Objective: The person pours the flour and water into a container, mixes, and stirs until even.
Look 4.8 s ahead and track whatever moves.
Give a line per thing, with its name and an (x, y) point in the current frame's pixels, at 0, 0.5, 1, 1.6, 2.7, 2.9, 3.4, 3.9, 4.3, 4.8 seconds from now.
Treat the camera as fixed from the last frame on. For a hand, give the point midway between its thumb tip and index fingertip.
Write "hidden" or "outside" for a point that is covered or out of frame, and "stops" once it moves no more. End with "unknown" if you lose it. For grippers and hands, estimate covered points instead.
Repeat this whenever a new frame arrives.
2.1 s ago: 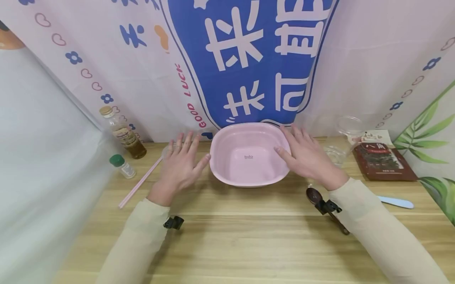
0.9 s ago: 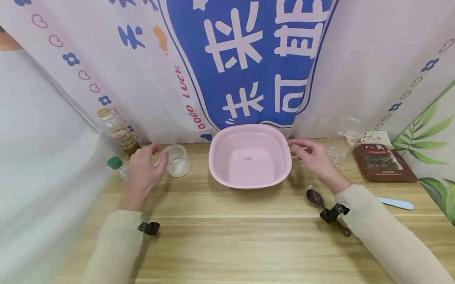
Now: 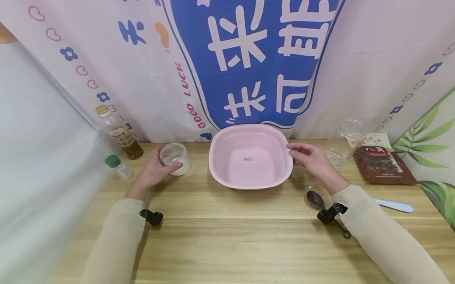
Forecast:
short clear plastic flour jar: (175, 159) (175, 159) (177, 151) (198, 138) (228, 142) (232, 144) (234, 146) (238, 144) stops
left hand: (168, 154) (169, 153) (171, 146) (194, 138) (228, 143) (232, 146) (235, 144) (235, 141) (236, 138) (236, 146)

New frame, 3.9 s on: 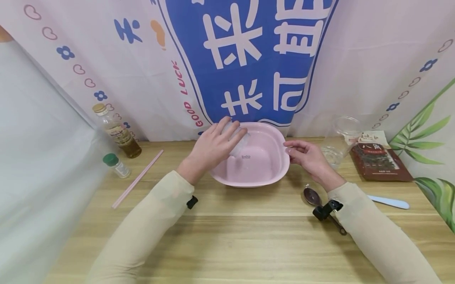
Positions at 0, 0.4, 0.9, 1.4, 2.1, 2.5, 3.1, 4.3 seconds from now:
short clear plastic flour jar: (235, 142) (236, 142) (238, 142) (238, 144) (237, 146) (239, 142) (242, 146) (242, 148)
left hand: (232, 139) (233, 136) (233, 144) (235, 146) (232, 146) (234, 143) (238, 145) (242, 150)

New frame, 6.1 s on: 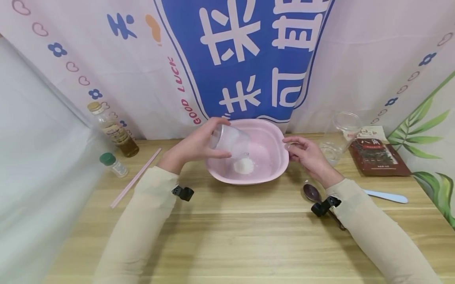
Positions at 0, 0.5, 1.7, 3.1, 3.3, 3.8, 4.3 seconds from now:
short clear plastic flour jar: (230, 141) (219, 138) (179, 147) (167, 163) stops
left hand: (224, 140) (211, 136) (168, 148) (158, 163) (157, 161) (154, 160) (145, 157)

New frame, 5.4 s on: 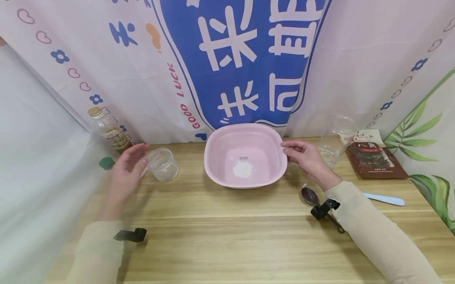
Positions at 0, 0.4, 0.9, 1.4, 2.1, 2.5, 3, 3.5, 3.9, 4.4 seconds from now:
left hand: (140, 152) (150, 151) (172, 151) (192, 152) (206, 149) stops
right hand: (277, 148) (278, 148) (279, 148) (279, 148) (280, 148) (281, 148) (282, 148) (292, 148) (304, 154) (327, 160)

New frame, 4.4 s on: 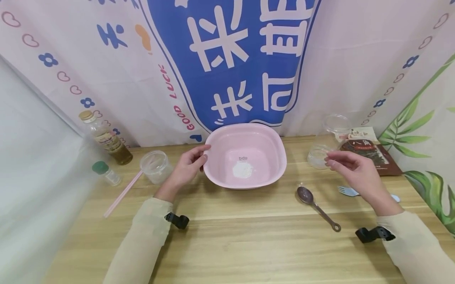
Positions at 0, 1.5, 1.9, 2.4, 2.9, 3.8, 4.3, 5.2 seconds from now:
tall clear plastic water cup: (328, 140) (328, 141) (328, 141) (328, 142) (326, 142) (313, 140) (300, 141) (288, 142)
right hand: (322, 159) (321, 143) (320, 141) (320, 141) (317, 140) (302, 137) (293, 140) (283, 145)

